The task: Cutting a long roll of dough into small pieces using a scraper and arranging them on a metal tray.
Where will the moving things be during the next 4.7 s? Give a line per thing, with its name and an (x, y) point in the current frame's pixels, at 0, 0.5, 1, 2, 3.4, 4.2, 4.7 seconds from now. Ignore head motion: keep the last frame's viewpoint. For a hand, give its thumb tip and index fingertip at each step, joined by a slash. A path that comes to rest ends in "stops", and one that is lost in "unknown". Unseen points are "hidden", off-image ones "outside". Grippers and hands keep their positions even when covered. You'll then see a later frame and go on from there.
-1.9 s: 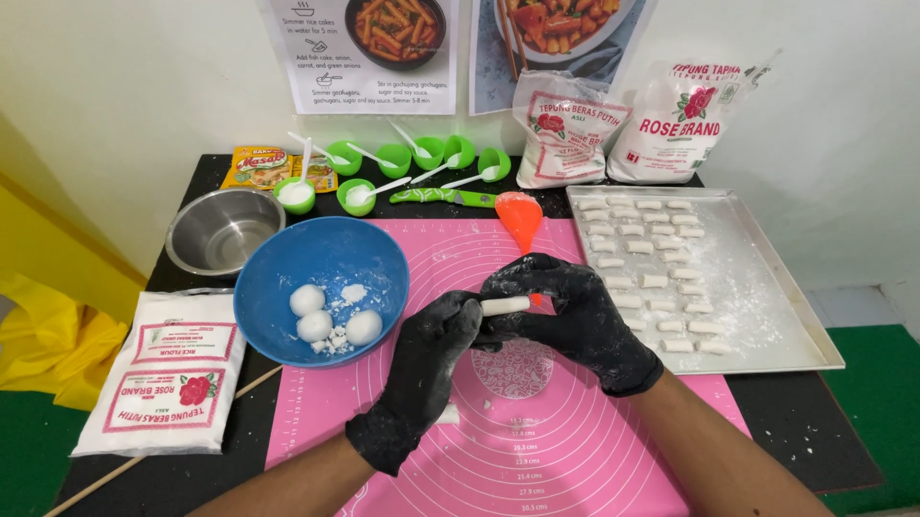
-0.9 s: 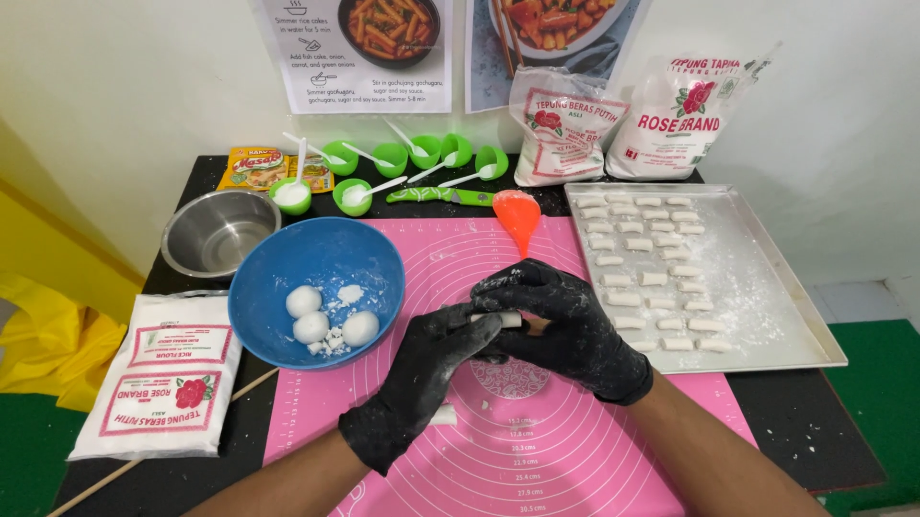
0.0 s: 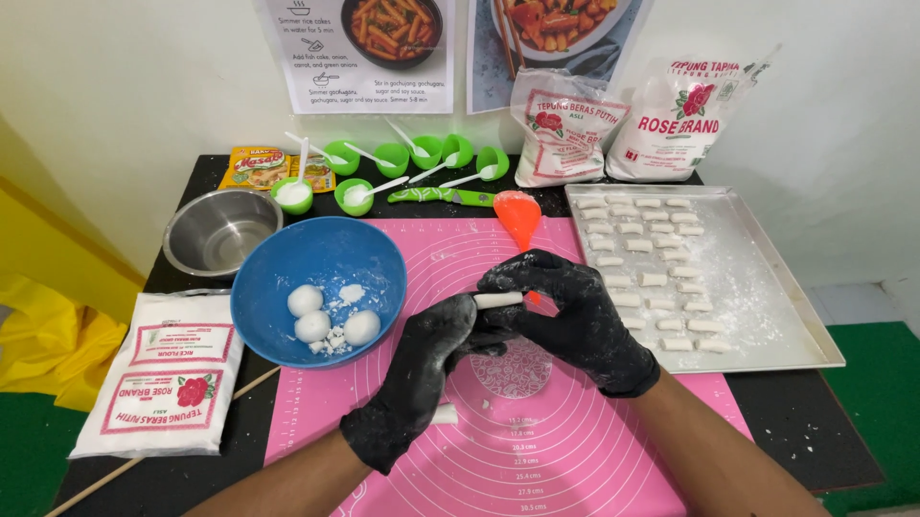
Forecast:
left hand: (469, 313)/(496, 307) (468, 308)/(500, 290) (470, 307)/(508, 293) (456, 300)/(503, 295) (463, 311)/(513, 297) (471, 310)/(514, 303) (478, 314)/(522, 306)
right hand: (495, 309)/(491, 287) (491, 311)/(487, 276) (491, 313)/(490, 285) (490, 314)/(480, 290) (492, 317)/(491, 287) (485, 324)/(484, 297) (483, 335)/(479, 300)

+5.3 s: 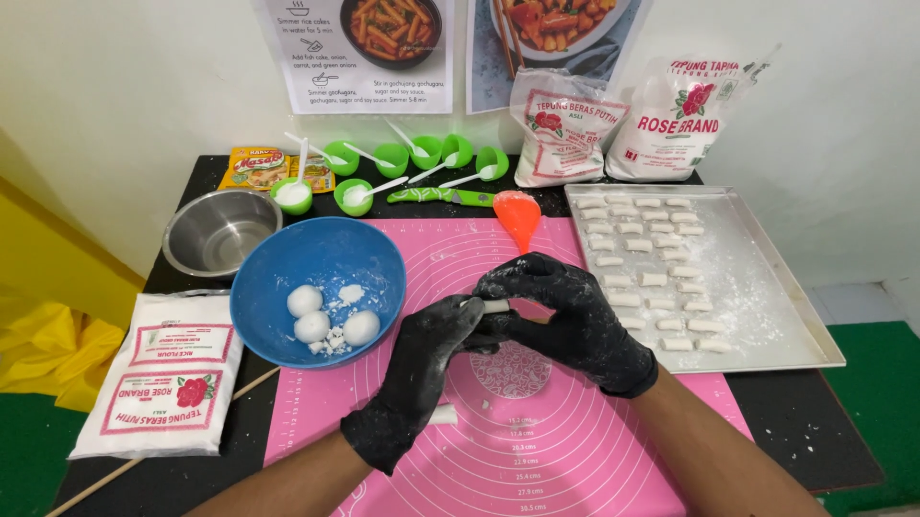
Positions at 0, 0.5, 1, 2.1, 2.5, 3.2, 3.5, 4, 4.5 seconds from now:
small white dough piece: (489, 306) (486, 308) (489, 309) (501, 307) (504, 307) (479, 302) (474, 305) stops
right hand: (488, 322)/(484, 292) (485, 324)/(483, 294) (481, 328)/(479, 300) (489, 324)/(487, 304) (487, 323)/(486, 301) (490, 325)/(491, 285) (492, 320)/(489, 292) (500, 307)/(489, 289) (501, 308)/(490, 291)

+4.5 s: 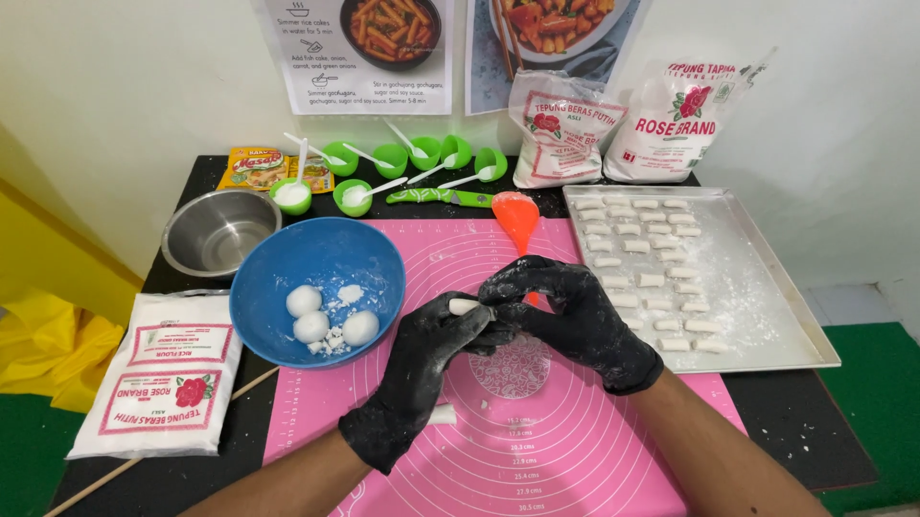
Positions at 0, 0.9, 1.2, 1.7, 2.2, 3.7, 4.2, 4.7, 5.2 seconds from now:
small white dough piece: (470, 307) (469, 304) (467, 301) (475, 303) (498, 287) (693, 248) stops
small white dough piece: (441, 415) (441, 415) (441, 415) (441, 415) (441, 415) (441, 415) (441, 415) (437, 422) (458, 388)
metal scraper with wooden handle: hidden hidden hidden (506, 324) (508, 329) (509, 337) (503, 337) (490, 341) hidden
left hand: (483, 315)/(493, 317) (477, 308)/(490, 314) (475, 304)/(490, 308) (484, 314)/(497, 300) (493, 310)/(499, 293) (484, 323)/(501, 312) (457, 308)/(483, 286) (439, 315)/(482, 287) (452, 306)/(482, 278)
right hand: (501, 308)/(489, 291) (486, 323)/(487, 298) (487, 317)/(486, 295) (484, 327)/(486, 284) (491, 303)/(498, 271) (696, 255)/(698, 239) (577, 294)/(568, 285) (437, 427)/(421, 399) (453, 413)/(453, 378)

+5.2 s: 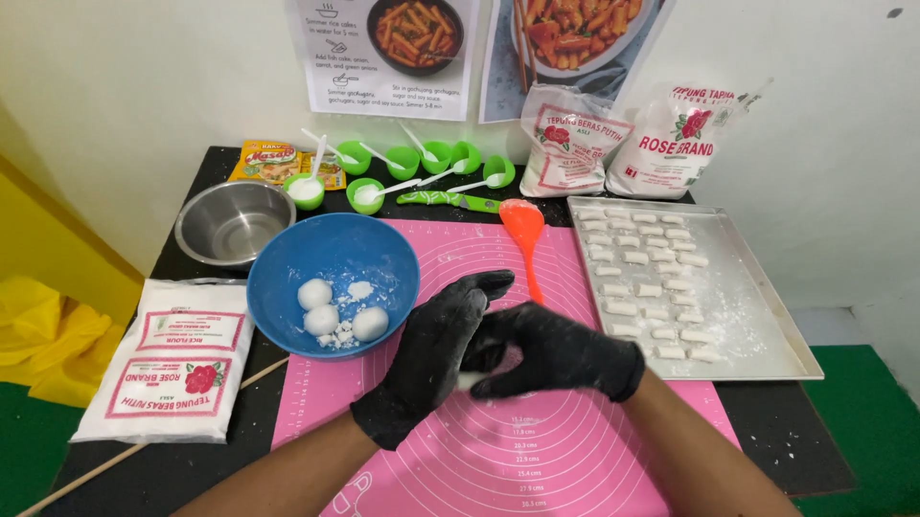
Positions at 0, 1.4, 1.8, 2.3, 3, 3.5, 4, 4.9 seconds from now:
small white dough piece: (473, 381) (491, 291) (487, 290) (484, 299) (496, 304) (501, 307) (499, 303) (495, 292)
left hand: (478, 297)/(504, 273) (462, 292)/(474, 288) (480, 293)/(493, 291) (490, 294)/(498, 302) (489, 296)/(501, 299) (496, 295)/(512, 305) (463, 284)/(513, 283) (464, 288)/(515, 288)
right hand: (471, 402)/(470, 369) (493, 300)/(496, 272) (489, 309)/(490, 272) (493, 311)/(496, 289) (479, 326)/(480, 289) (478, 330)/(482, 297) (488, 321)/(481, 291) (494, 313)/(489, 277)

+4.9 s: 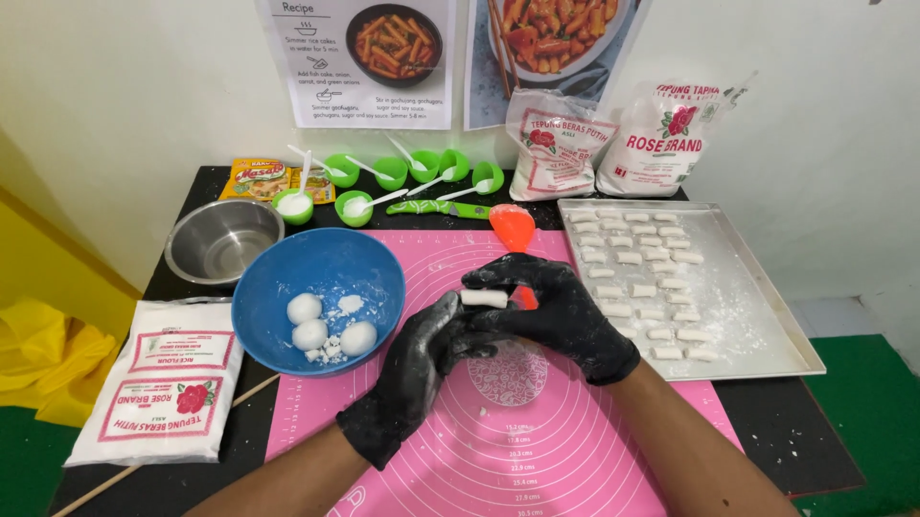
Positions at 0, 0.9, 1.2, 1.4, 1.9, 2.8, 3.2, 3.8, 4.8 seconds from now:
left hand: (450, 296)/(502, 294) (451, 296)/(494, 295) (447, 295)/(489, 290) (448, 295)/(494, 290) (475, 299)/(491, 304) (476, 308)/(496, 307) (458, 300)/(491, 293) (481, 310)/(497, 300) (486, 303)/(498, 307)
right hand: (481, 321)/(475, 285) (483, 315)/(479, 289) (477, 322)/(468, 272) (481, 314)/(475, 282) (469, 325)/(470, 292) (476, 322)/(468, 286) (474, 322)/(477, 288) (467, 337)/(471, 301) (469, 329)/(470, 296)

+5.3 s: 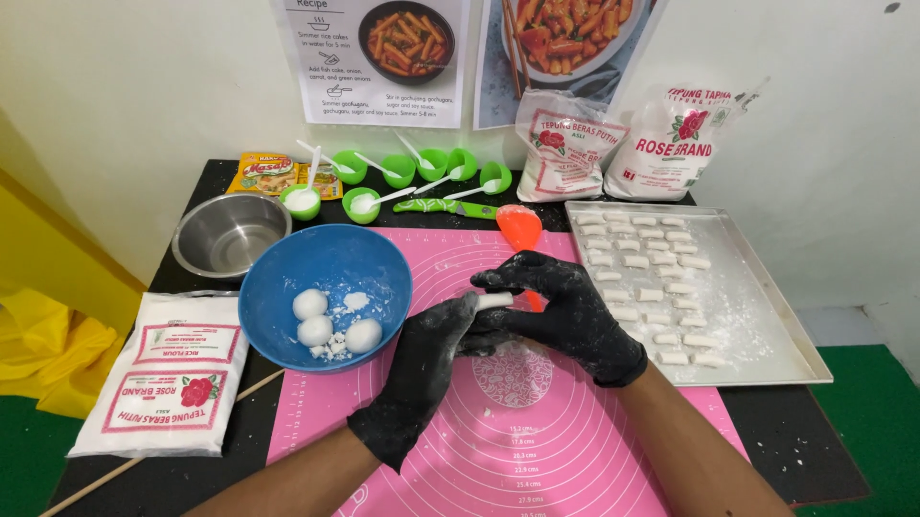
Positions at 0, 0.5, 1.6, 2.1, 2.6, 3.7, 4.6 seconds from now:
left hand: (480, 301)/(495, 303) (477, 320)/(488, 295) (461, 296)/(511, 300) (453, 290)/(504, 298) (467, 295)/(509, 296) (482, 306)/(505, 300) (454, 292)/(501, 290)
right hand: (481, 319)/(483, 280) (485, 314)/(487, 280) (485, 318)/(484, 300) (487, 322)/(483, 294) (488, 319)/(484, 293) (491, 323)/(486, 291) (495, 308)/(490, 280)

